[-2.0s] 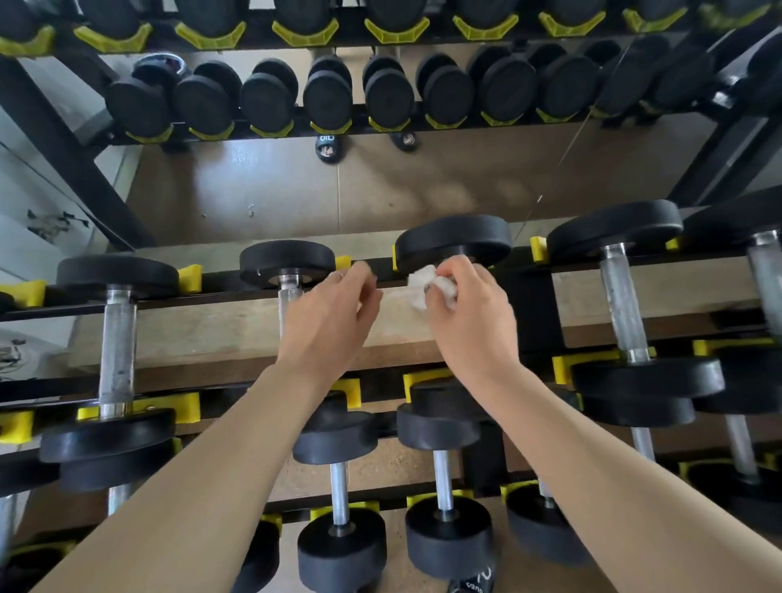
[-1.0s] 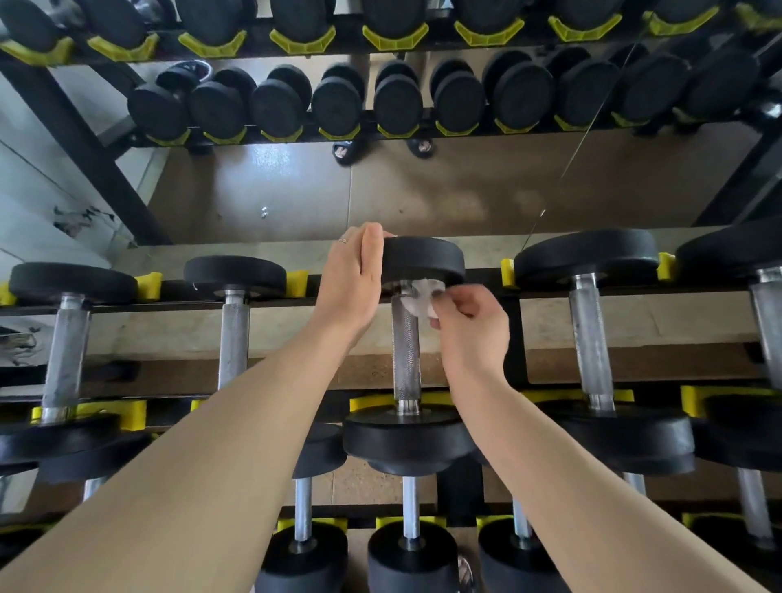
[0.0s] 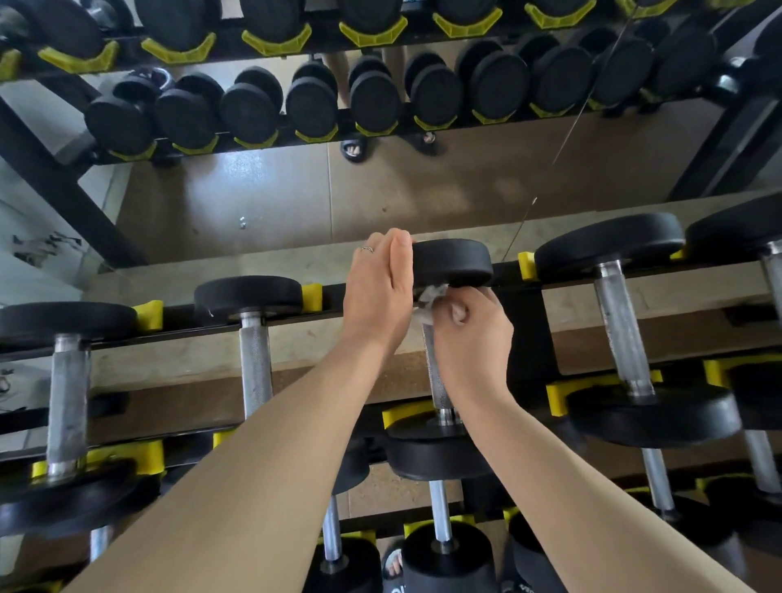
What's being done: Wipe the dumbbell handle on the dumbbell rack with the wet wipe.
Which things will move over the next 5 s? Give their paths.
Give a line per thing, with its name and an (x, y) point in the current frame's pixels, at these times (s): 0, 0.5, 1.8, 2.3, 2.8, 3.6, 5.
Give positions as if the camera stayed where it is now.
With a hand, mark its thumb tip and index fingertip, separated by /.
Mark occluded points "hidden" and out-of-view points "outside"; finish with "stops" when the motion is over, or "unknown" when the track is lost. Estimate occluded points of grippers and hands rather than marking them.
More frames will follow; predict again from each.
white wet wipe: (434, 303) (439, 331) (453, 322) (455, 325) (451, 338) (465, 314) (420, 370)
right hand: (445, 298)/(434, 297) (433, 335)/(426, 322) (465, 327)/(468, 322) (464, 325)/(460, 320) (469, 329)/(453, 324) (459, 322)/(465, 306) (427, 370)/(411, 375)

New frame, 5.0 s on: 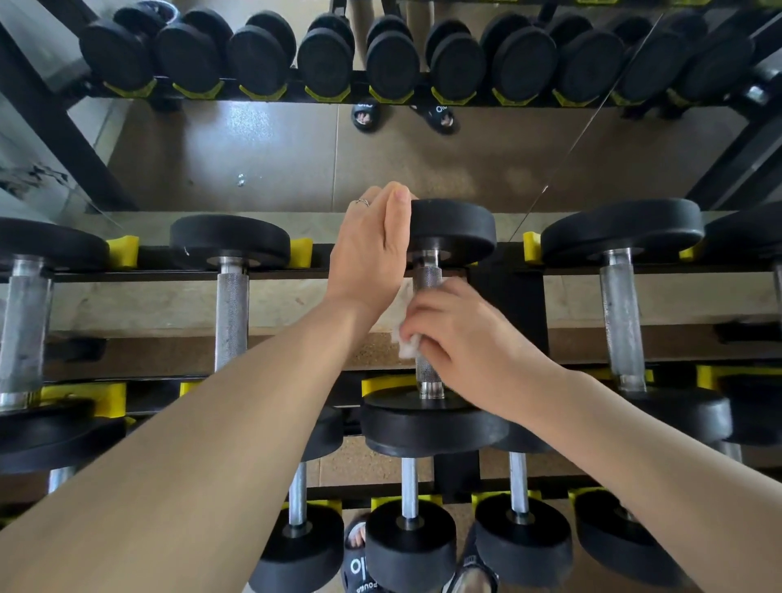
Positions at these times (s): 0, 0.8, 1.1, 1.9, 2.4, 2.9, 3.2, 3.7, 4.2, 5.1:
white wet wipe: (407, 337) (423, 340) (414, 385) (444, 382) (386, 387) (427, 387) (465, 357) (449, 371) (467, 300) (452, 267)
right hand: (414, 338)/(396, 342) (434, 332)/(422, 322) (416, 381)/(415, 387) (452, 375)/(455, 402) (392, 375)/(398, 390) (430, 382)/(437, 394) (467, 344)/(465, 355) (447, 370)/(454, 383) (468, 298)/(468, 296) (447, 259)/(447, 268)

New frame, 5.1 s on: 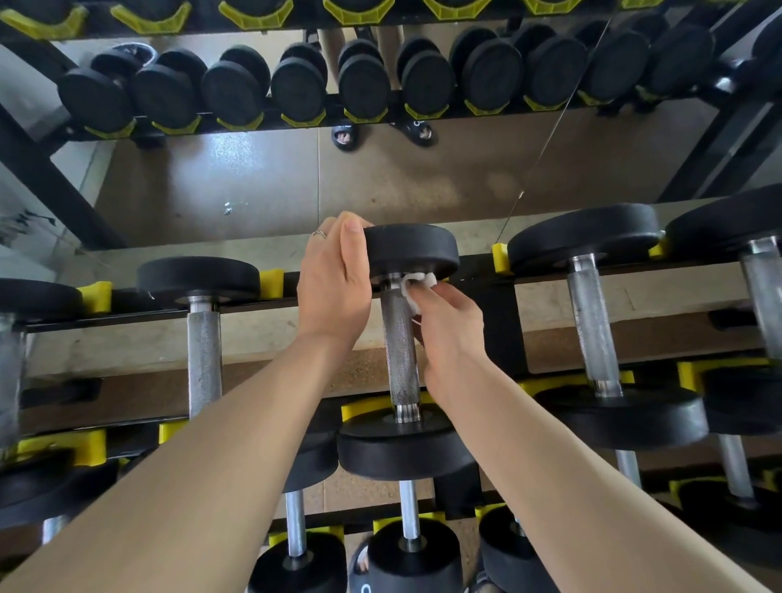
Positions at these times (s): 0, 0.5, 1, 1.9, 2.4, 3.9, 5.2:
white wet wipe: (417, 289) (447, 295) (580, 271) (606, 281) (610, 268) (603, 300) (620, 270)
left hand: (343, 223)/(364, 248) (350, 219)/(363, 256) (586, 198)/(592, 170) (569, 204)/(561, 243) (567, 204)/(561, 240) (560, 205)/(555, 242) (558, 203)/(552, 240)
right hand: (412, 280)/(411, 290) (457, 281)/(458, 280) (595, 279)/(592, 273) (609, 274)/(613, 274) (614, 271)/(604, 257) (600, 322)/(603, 295) (639, 272)/(623, 250)

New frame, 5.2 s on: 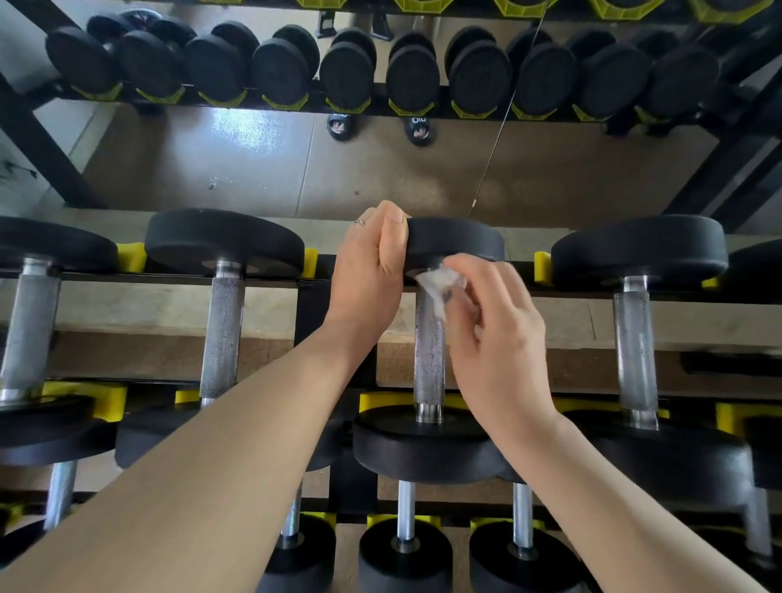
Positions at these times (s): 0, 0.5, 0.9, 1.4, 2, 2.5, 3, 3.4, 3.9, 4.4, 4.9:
white wet wipe: (440, 287) (435, 310) (423, 318) (424, 330) (424, 388) (425, 399) (439, 392) (454, 360) (455, 386) (457, 395) (390, 412)
right hand: (457, 292)/(447, 266) (439, 297)/(435, 277) (442, 298)/(444, 277) (427, 357)/(423, 315) (443, 381)/(424, 374) (445, 390)/(424, 390) (455, 395)/(438, 387) (450, 359)/(442, 359) (450, 389)/(443, 403) (455, 403)/(441, 414) (406, 393)/(388, 411)

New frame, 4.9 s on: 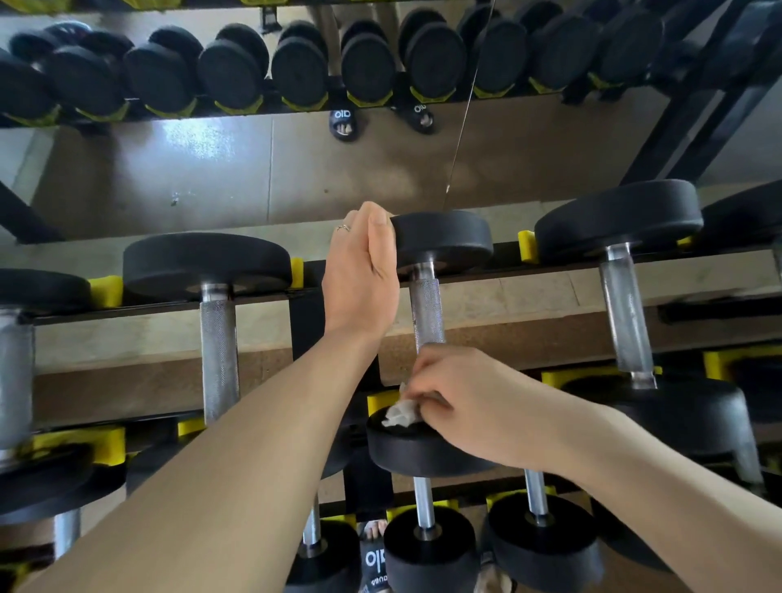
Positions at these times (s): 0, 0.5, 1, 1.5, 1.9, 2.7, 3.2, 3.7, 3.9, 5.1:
white wet wipe: (402, 412) (469, 396) (419, 366) (465, 330) (431, 374) (422, 337) (424, 305) (553, 286) (595, 291) (638, 272)
left hand: (373, 211)/(388, 245) (376, 211)/(389, 247) (374, 213)/(386, 247) (376, 215)/(387, 250) (374, 211)/(386, 247) (376, 214)/(388, 247) (377, 212)/(390, 248) (383, 216)/(393, 237) (475, 213)/(480, 185) (624, 171)/(618, 199)
right hand: (416, 391)/(400, 411) (485, 389)/(489, 415) (432, 381)/(416, 372) (475, 320)/(452, 310) (445, 368)/(434, 379) (426, 343)/(416, 322) (428, 321)/(424, 301) (557, 275)/(559, 266) (591, 278)/(594, 271) (649, 276)/(639, 262)

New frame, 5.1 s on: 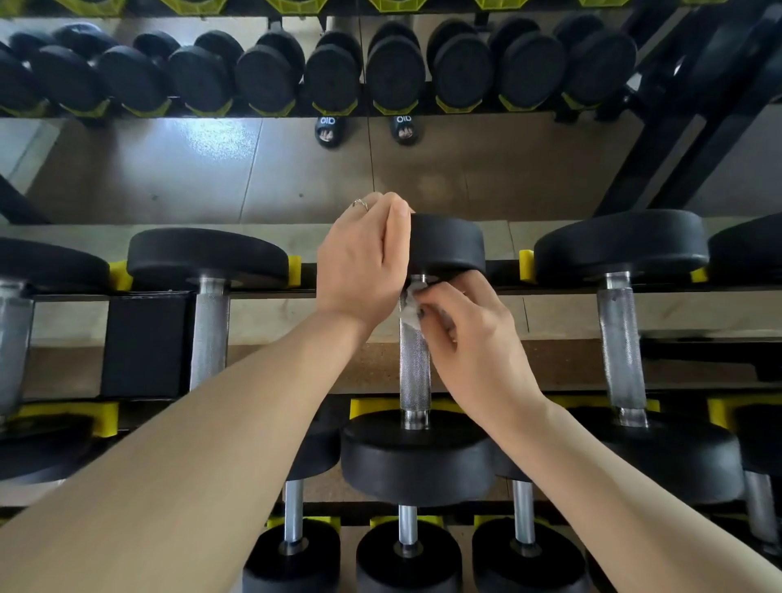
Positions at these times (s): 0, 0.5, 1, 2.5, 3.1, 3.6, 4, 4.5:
white wet wipe: (413, 307) (412, 305) (454, 310) (409, 311) (402, 417) (370, 417) (428, 414) (426, 403)
right hand: (422, 312)/(417, 297) (416, 309)/(411, 298) (457, 313)/(454, 308) (422, 325)/(407, 315) (432, 412)/(398, 422) (397, 406)/(364, 424) (450, 412)/(422, 425) (452, 417)/(428, 421)

